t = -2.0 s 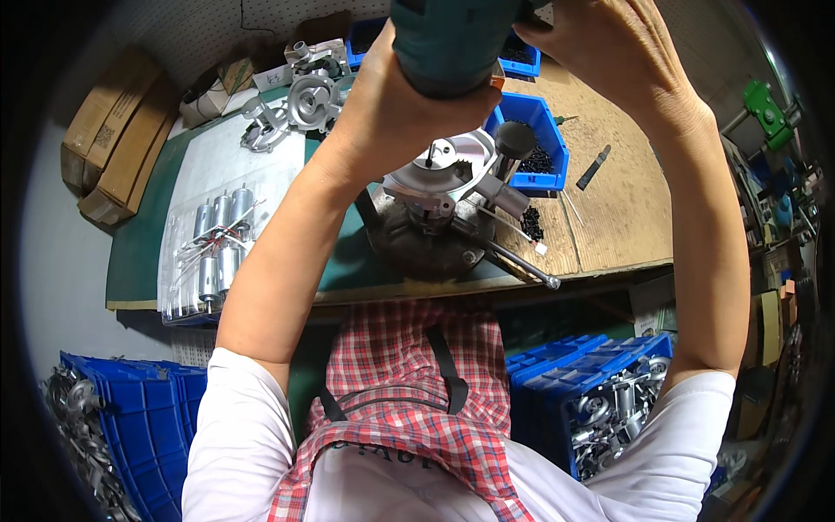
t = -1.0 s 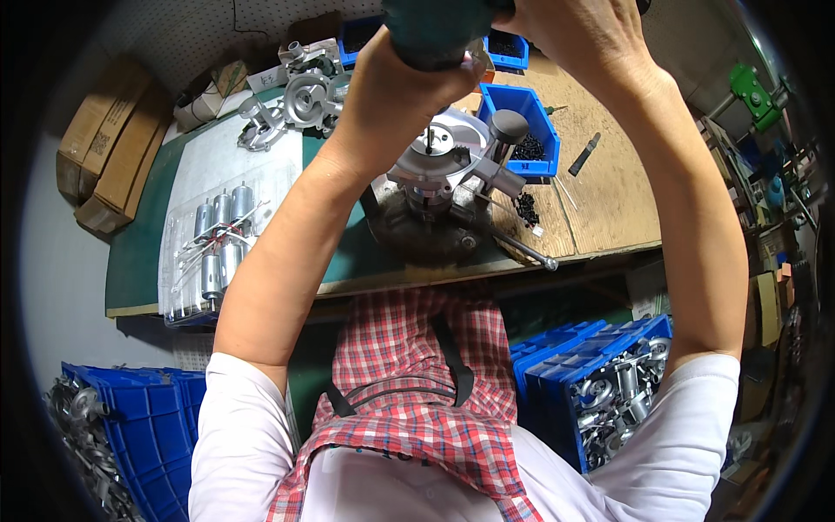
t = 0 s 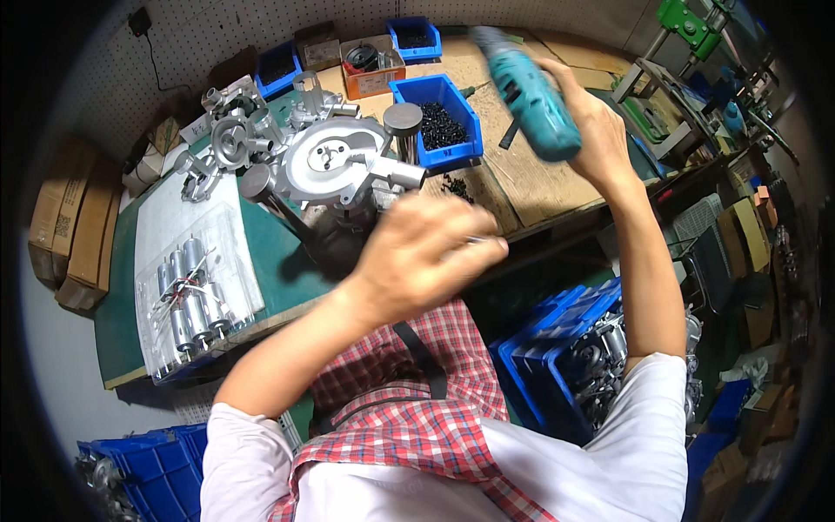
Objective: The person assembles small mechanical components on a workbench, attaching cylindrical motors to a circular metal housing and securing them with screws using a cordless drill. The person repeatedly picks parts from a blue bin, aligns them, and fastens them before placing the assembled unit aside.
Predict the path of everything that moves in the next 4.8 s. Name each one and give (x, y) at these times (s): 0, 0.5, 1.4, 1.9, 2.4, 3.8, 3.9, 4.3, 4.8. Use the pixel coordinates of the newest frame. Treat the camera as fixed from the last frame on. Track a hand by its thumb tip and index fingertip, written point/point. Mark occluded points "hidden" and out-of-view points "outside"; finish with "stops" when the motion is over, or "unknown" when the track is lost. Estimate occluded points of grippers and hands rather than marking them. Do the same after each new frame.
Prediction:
teal cordless drill: (532, 102) (542, 145) (553, 154) stops
round metal housing with fitted motor: (333, 161) (333, 161) (333, 161) (337, 155) (416, 288) hidden hidden hidden hidden
silver cylindrical motor: (180, 326) (180, 326) (180, 326) (180, 326) (180, 326) (180, 326) (175, 329) (188, 334) (294, 351)
steel fixture lever: (427, 234) (429, 234) hidden hidden hidden (314, 281) stops
left hand: (464, 254)/(492, 246) (512, 271)/(499, 264) (336, 254)/(320, 234) (377, 221)/(380, 209) (413, 329)/(420, 289) (173, 310)/(153, 307) (194, 318)/(177, 322) (199, 332)/(174, 328) (316, 362)/(287, 358)
right hand: (541, 114)/(540, 59) (548, 164)/(550, 125) (438, 161)/(439, 197) (290, 234)/(284, 256) (407, 361)/(426, 293) (643, 268)/(651, 247) (621, 266)/(628, 243) (568, 272)/(570, 252) (327, 387)/(329, 270)

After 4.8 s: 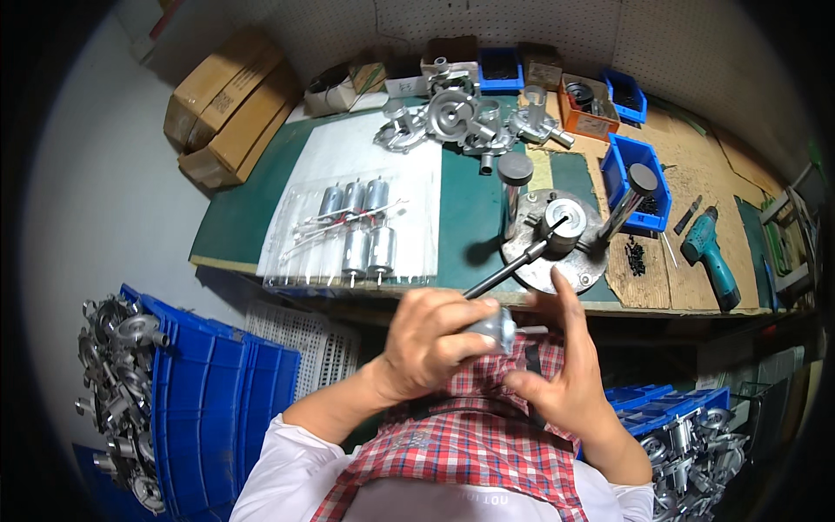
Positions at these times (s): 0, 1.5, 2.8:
round metal housing with spout: (453, 115) (445, 321) (479, 369)
silver cylindrical motor: (488, 331) (587, 362) (529, 361)
left hand: (494, 348)/(487, 335) (404, 344)/(420, 310) (482, 394)/(493, 353)
right hand: (499, 375)/(551, 276) (625, 382)/(619, 330) (532, 372)/(550, 346)

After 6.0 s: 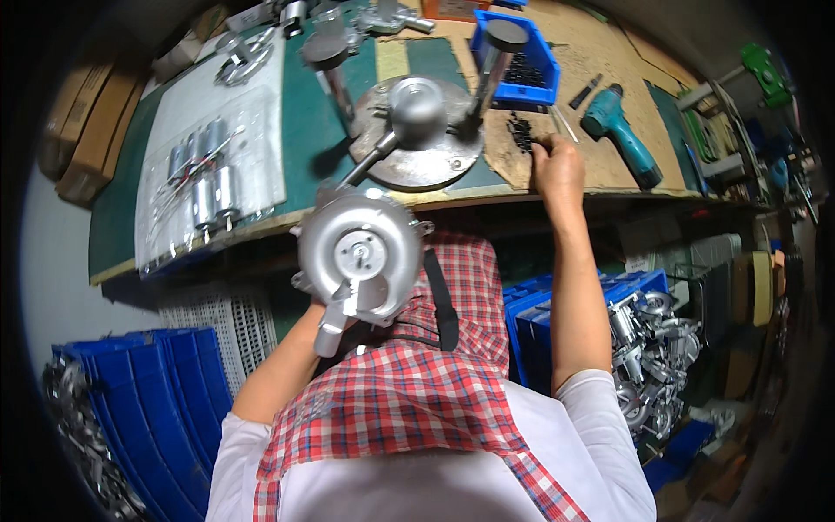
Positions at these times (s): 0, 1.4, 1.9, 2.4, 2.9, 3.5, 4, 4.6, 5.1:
round metal housing with spout: hidden hidden hidden hidden (385, 271) (381, 268) (382, 261) (389, 265) (323, 298)
small black screw: (536, 147) (405, 255) hidden hidden hidden (392, 260) (392, 250) (405, 255) hidden
small black screw: hidden hidden (516, 113) (387, 259) (381, 265) (370, 268) (371, 261) (387, 265) hidden
small black screw: hidden hidden hidden hidden hidden hidden (460, 164) (398, 277) hidden
right hand: (537, 144)/(542, 142) (460, 245)/(438, 221) (521, 112)/(520, 111) (408, 249)/(411, 239) (398, 246)/(414, 232) (507, 109)/(524, 112) (464, 170)/(472, 163) (403, 285)/(419, 268) (625, 134)/(647, 117)

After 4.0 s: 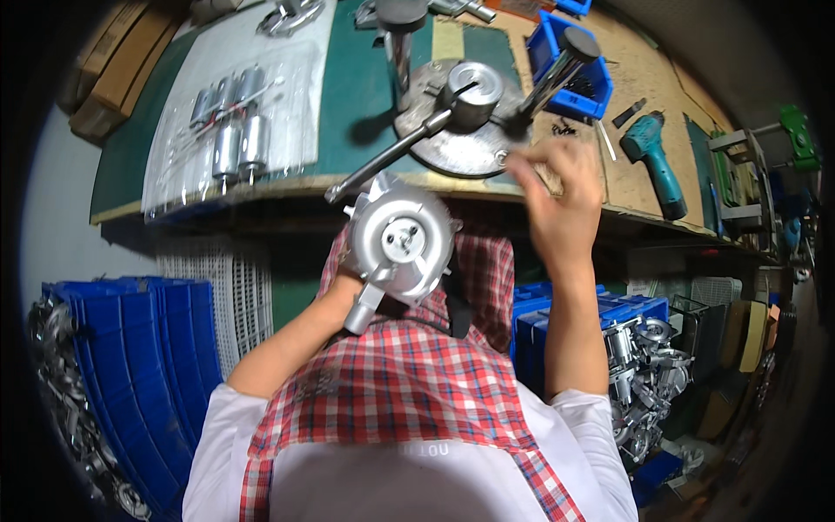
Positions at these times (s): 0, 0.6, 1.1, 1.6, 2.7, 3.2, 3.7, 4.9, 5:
teal cordless drill: (652, 155) (652, 155) (652, 148) (706, 199) (472, 297) (469, 290) (468, 298) (462, 296) (461, 295)
round metal housing with spout: (402, 241) (413, 247) (331, 269) (346, 271) (352, 270) stops
small black screw: (414, 231) (430, 239) hidden hidden hidden hidden hidden hidden hidden
small black screw: (390, 239) (410, 247) hidden hidden hidden hidden hidden hidden hidden
small black screw: (508, 158) (423, 261) hidden hidden hidden hidden hidden hidden hidden
left hand: (400, 260)/(389, 224) (427, 277)/(409, 229) (344, 274)/(336, 242) (339, 272)/(332, 242) (344, 272)/(338, 241) stops
right hand: (510, 165)/(520, 160) (426, 270)/(445, 255) (658, 161)/(682, 149) (677, 192)/(669, 188) (463, 340)/(460, 312) (455, 328)/(454, 307) (454, 344)/(453, 323) (455, 329)/(448, 310) (455, 329)/(448, 311)

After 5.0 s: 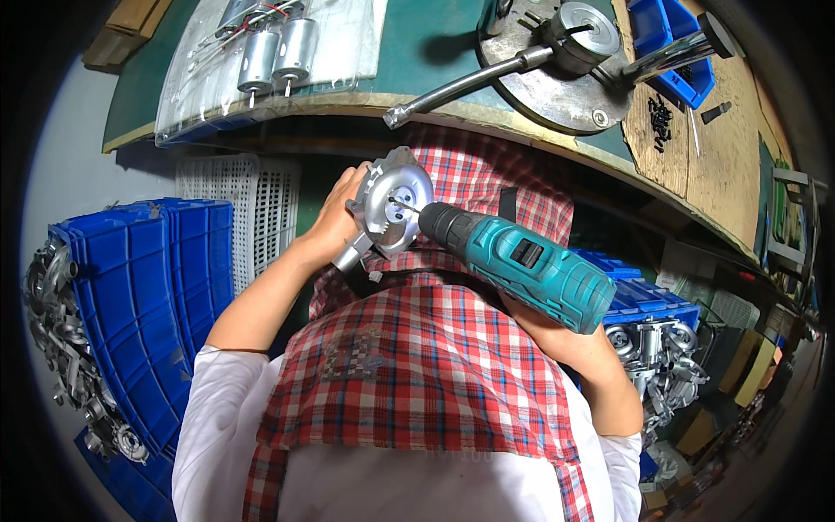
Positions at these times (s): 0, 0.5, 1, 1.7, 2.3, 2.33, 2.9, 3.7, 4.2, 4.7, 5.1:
teal cordless drill: (524, 262) (527, 276) (518, 275) (558, 284) (740, 148) (736, 149) (730, 171) stops
round metal housing with spout: (395, 205) (393, 199) (393, 199) (377, 203) (367, 187) (367, 185) (437, 67) outside outside stops
steel fixture lever: (465, 85) (465, 85) (465, 85) (465, 85) (465, 85) (465, 85) (465, 85) (501, 93) (519, 98) (514, 111) (510, 120)
left hand: (389, 209)/(386, 176) (383, 195)/(381, 161) (385, 198)/(383, 164) (372, 198)/(375, 171) (358, 174)/(360, 157) (358, 172)/(360, 154) (508, 120)/(516, 68) (586, 33)/(592, 11) (582, 42)/(587, 19) (598, 48)/(597, 20) (604, 43)/(599, 20)
right hand: (508, 298)/(505, 277) (510, 322)/(517, 287) (505, 315)/(512, 265) (550, 327)/(562, 296) (725, 167)/(754, 143) (723, 169)/(748, 142) (535, 193)/(541, 121) (629, 102)/(632, 75) (418, 110)/(429, 112) (419, 107)/(420, 109) (434, 129)/(428, 128)

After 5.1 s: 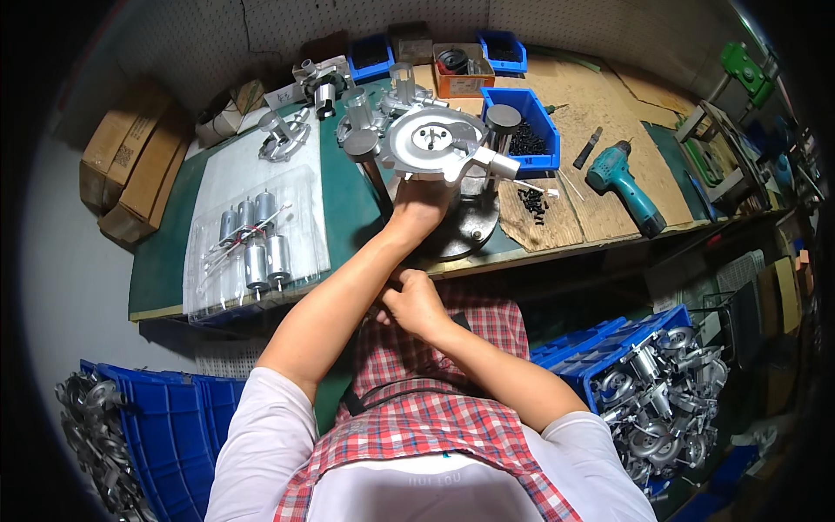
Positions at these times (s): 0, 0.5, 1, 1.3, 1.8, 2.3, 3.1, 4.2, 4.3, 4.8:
round metal housing with spout: (433, 141) (437, 138) (440, 140) (445, 142) (416, 136) (416, 141) (416, 139) (418, 129) (419, 129) (415, 137)
steel fixture lever: (431, 264) (431, 274) (442, 260) (430, 263) (441, 250) (500, 244) (515, 236) (515, 236) (502, 227) (497, 224)
left hand: (462, 175)/(454, 158) (462, 177)/(455, 161) (467, 178)/(456, 161) (467, 182)/(460, 161) (444, 162)/(439, 145) (440, 170)/(433, 151) (439, 168)/(434, 150) (441, 157)/(435, 136) (442, 157)/(436, 135) (440, 163)/(435, 146)
right hand: (382, 291)/(379, 292) (422, 298)/(411, 295) (437, 294)/(426, 288) (409, 291)/(398, 286) (441, 277)/(451, 244) (527, 244)/(522, 220) (563, 424)/(567, 426) (508, 314)/(498, 299) (542, 281)/(534, 265) (623, 209)/(630, 181)

